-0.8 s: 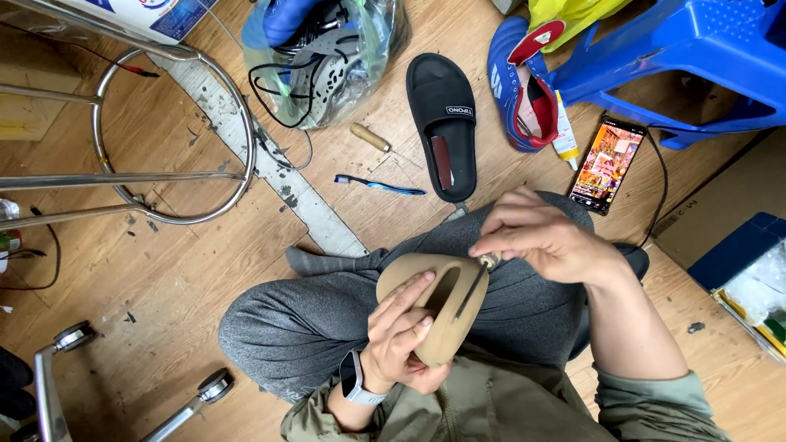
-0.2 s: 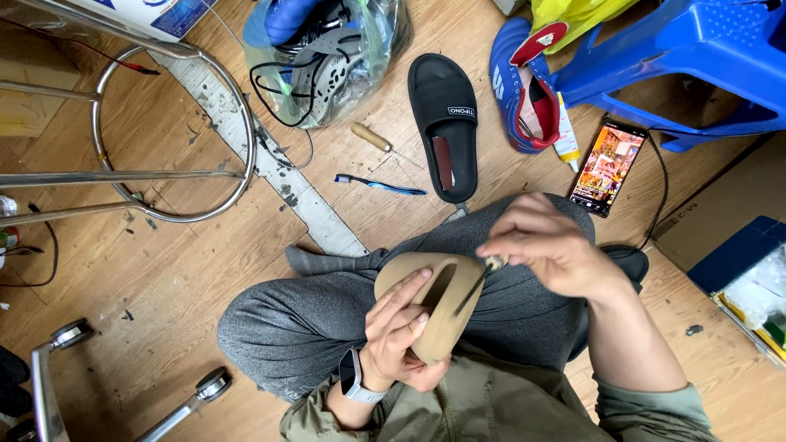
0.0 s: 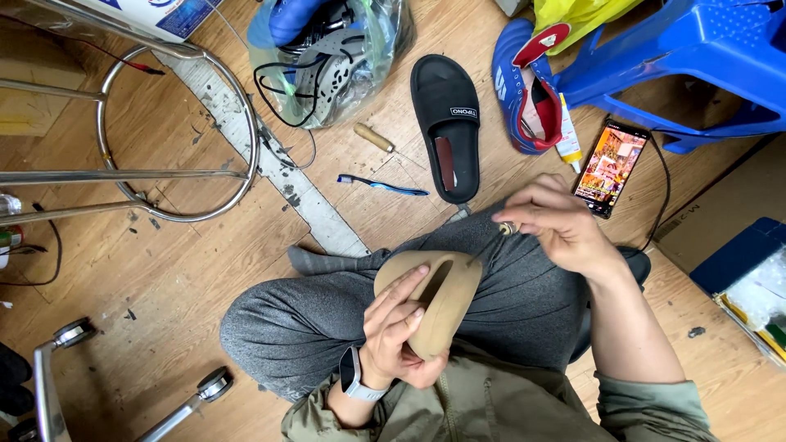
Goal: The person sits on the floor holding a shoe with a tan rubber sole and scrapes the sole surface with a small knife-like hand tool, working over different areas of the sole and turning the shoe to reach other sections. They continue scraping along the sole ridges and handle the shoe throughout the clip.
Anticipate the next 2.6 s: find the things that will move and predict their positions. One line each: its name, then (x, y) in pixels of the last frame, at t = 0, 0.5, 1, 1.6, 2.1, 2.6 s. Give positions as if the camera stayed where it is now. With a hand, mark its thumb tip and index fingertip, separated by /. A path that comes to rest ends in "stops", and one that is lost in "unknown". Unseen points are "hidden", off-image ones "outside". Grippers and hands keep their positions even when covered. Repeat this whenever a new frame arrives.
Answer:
tan rubber slide sandal: (432, 298) (417, 287) (417, 285) (421, 282) (417, 282) (415, 290)
small wooden-handled scraping knife: (499, 237) (475, 281) (482, 235) (452, 272) (478, 227) (607, 189)
left hand: (444, 339)/(424, 308) (429, 323)/(404, 292) (426, 319)/(400, 288) (430, 317)/(398, 286) (425, 315)/(391, 286) (421, 326)/(383, 298)
right hand: (512, 225)/(497, 219) (488, 269)/(471, 268) (489, 221)/(477, 220) (459, 259)/(453, 258) (489, 215)/(475, 212) (621, 193)/(617, 172)

